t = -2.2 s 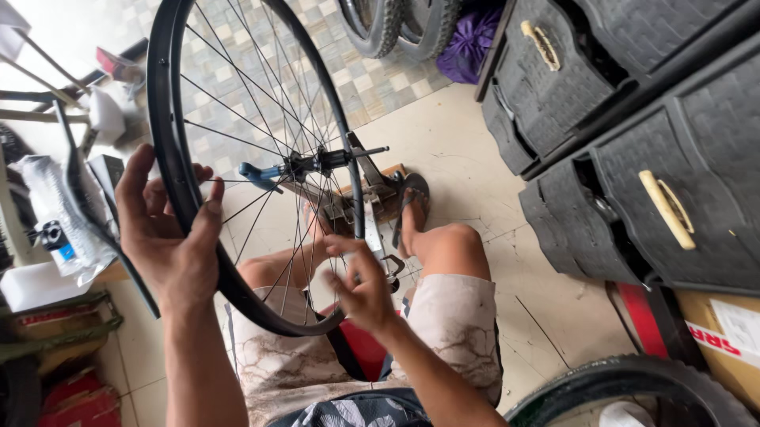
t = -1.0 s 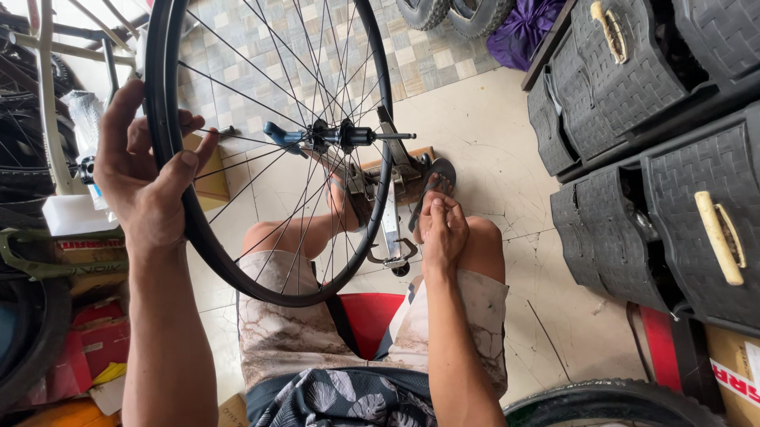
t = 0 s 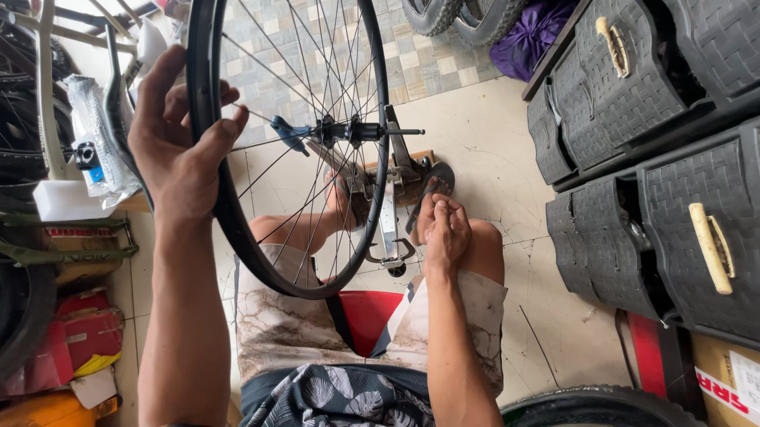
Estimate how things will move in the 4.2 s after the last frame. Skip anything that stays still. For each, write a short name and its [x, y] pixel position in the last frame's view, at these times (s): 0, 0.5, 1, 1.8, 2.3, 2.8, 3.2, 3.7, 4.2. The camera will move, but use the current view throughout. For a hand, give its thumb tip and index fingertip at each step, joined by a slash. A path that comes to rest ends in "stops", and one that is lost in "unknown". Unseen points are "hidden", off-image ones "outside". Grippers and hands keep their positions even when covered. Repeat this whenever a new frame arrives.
black spoked bicycle wheel: [297, 121] [304, 138] [305, 134] [314, 109] [329, 107] [324, 118] [321, 131] [322, 90] [322, 90]
blue T-handle hex wrench: [291, 134] [291, 134] [294, 134] [299, 133] [291, 134] [296, 139] [308, 116] stops
left hand: [233, 116]/[181, 47] [248, 89]/[200, 34] [245, 94]/[195, 46] [313, 135]/[305, 129] [309, 136]/[300, 132] [315, 144]/[304, 136] [332, 193]/[314, 176] [326, 197]/[327, 183] [256, 254]/[269, 250]
right hand: [442, 203]/[435, 200] [393, 229]/[387, 214] [308, 259]/[328, 254] [332, 228]/[342, 228] [358, 224]/[368, 227] [328, 238]/[348, 232] [355, 269]/[375, 223] [441, 187]/[446, 188] [443, 163]/[447, 160]

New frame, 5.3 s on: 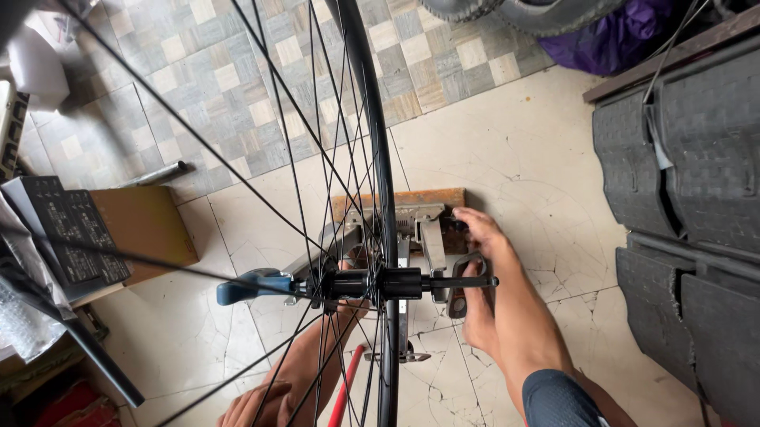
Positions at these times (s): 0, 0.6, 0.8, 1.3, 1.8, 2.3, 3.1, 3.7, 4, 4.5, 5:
black spoked bicycle wheel: [321, 243] [321, 243] [321, 243] [321, 243] [321, 243] [321, 243] [344, 159] [346, 217] [344, 231] [334, 214] [357, 173]
small black spoke wrench: hidden hidden hidden hidden [429, 209] [437, 264] [437, 258] [431, 255] [427, 261] [438, 255] [439, 190]
left hand: [289, 396]/[283, 384] [291, 290]/[291, 264] [326, 273]/[318, 258] [334, 273]/[329, 267] [344, 273]/[345, 265] [359, 278]/[356, 266] [349, 274]/[356, 268] [292, 294]/[331, 237] [385, 388]/[366, 344] [340, 378]/[338, 352] [342, 192]/[340, 161]
right hand: [455, 210]/[454, 208] [419, 224]/[428, 228] [424, 234]/[432, 230] [417, 205]/[431, 180] [415, 216]/[421, 198] [421, 268]/[420, 252] [424, 255]/[423, 248] [424, 259]/[421, 246] [418, 260]/[414, 253] [449, 244]/[448, 241] [467, 189]/[450, 163]

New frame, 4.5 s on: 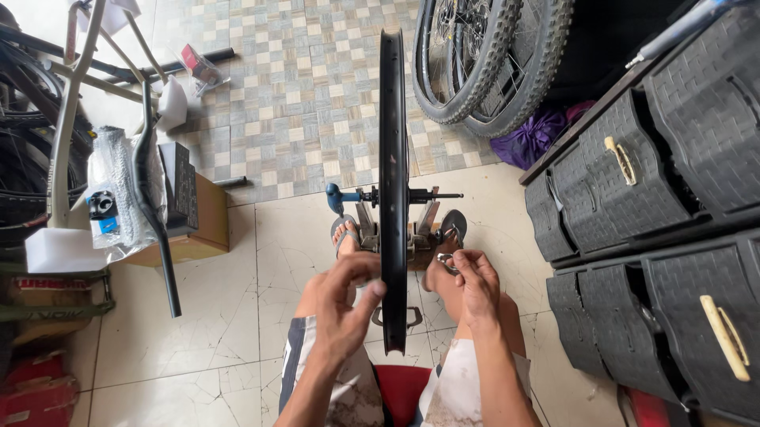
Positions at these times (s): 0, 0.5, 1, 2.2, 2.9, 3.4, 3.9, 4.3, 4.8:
black spoked bicycle wheel: [393, 193] [405, 127] [398, 104] [380, 101] [385, 108] [380, 116] [378, 118] [375, 118] [381, 128]
small black spoke wrench: [449, 263] [458, 192] [440, 164] [427, 185] [435, 194] [435, 203] [434, 198] [434, 199] [437, 189]
left hand: [387, 280]/[386, 268] [406, 171]/[407, 157] [405, 175]/[406, 165] [405, 188]/[406, 181] [407, 193]/[411, 188] [398, 188]/[417, 185] [403, 186]/[424, 194] [392, 180]/[418, 183] [402, 185]/[422, 184]
right hand: [458, 254]/[458, 254] [477, 191]/[467, 178] [442, 184]/[445, 173] [399, 181]/[408, 164] [410, 202]/[406, 175] [409, 206]/[412, 189] [399, 203]/[408, 172] [407, 203]/[412, 169] [407, 196]/[412, 169]

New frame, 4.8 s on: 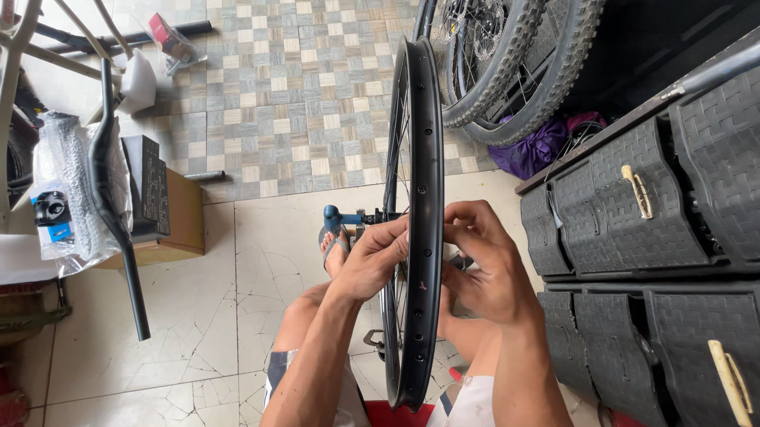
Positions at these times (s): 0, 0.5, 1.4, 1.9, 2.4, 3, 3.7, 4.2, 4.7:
small black spoke wrench: [462, 260] [464, 259] [463, 260] [464, 260] [462, 261] [460, 262] [460, 271] [458, 241] [454, 244]
left hand: [412, 235]/[434, 232] [403, 232]/[433, 239] [406, 244]/[435, 241] [403, 247]/[430, 237] [407, 249]/[428, 241] [411, 232]/[433, 231] [434, 204]/[425, 185] [423, 217]/[419, 205] [424, 233]/[421, 225]
right hand: [425, 265]/[432, 232] [421, 253]/[434, 227] [418, 254]/[430, 232] [415, 256]/[430, 230] [420, 255]/[435, 239] [425, 267]/[422, 239] [436, 273]/[441, 264] [433, 229]/[430, 226] [427, 237]/[428, 235]

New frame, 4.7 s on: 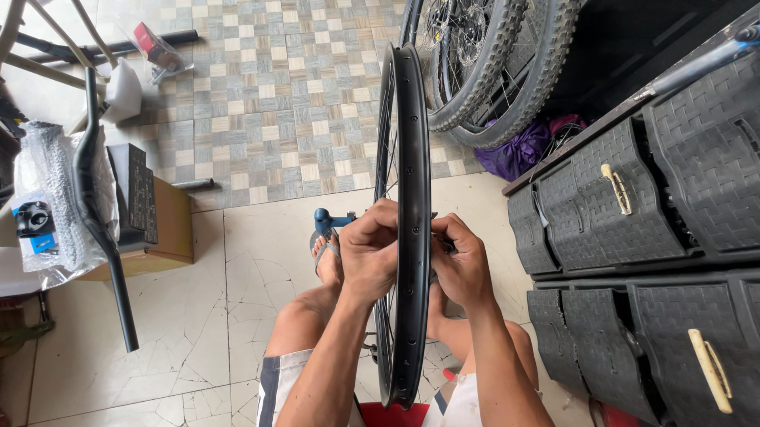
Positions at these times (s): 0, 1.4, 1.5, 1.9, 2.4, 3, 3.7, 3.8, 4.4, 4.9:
small black spoke wrench: [445, 244] [475, 225] [470, 220] [469, 229] [469, 229] [470, 229] [463, 229] [458, 231] [449, 242] hidden
left hand: [417, 234]/[413, 226] [429, 259]/[419, 251] [427, 259]/[421, 250] [426, 258]/[431, 250] [429, 271]/[424, 259] [431, 271]/[431, 259] [422, 319]/[412, 314] [423, 323]/[412, 317] [406, 253]/[398, 228] [424, 234]/[410, 226]
right hand: [419, 238]/[420, 236] [465, 216]/[461, 209] [461, 222]/[458, 206] [456, 231]/[453, 216] [459, 233]/[457, 216] [460, 232]/[457, 214] [432, 216]/[431, 192] [431, 214]/[429, 198] [418, 231]/[424, 214] [415, 233]/[417, 217]

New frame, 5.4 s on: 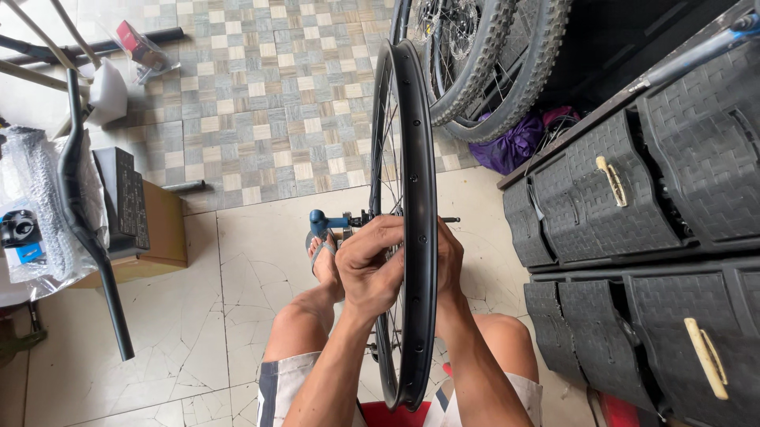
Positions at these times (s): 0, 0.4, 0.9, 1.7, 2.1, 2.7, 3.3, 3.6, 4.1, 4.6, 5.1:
small black spoke wrench: hidden hidden hidden hidden [449, 239] [438, 253] stops
left hand: [417, 246]/[416, 231] [419, 247]/[414, 237] [416, 254]/[420, 239] [422, 251]/[417, 242] [394, 247]/[394, 241] [421, 236]/[418, 228] [425, 251]/[423, 237] [423, 249]/[429, 236] [423, 243]/[419, 233] [419, 247]/[425, 241] [422, 250]/[434, 243]
right hand: [418, 236]/[412, 221] [415, 233]/[414, 228] [416, 233]/[412, 227] [413, 237]/[414, 230] [423, 225]/[424, 209] [425, 237]/[427, 239] [422, 244]/[422, 241] [426, 244]/[421, 233] [421, 243]/[417, 237] [417, 245]/[416, 235] [418, 245]/[419, 242]

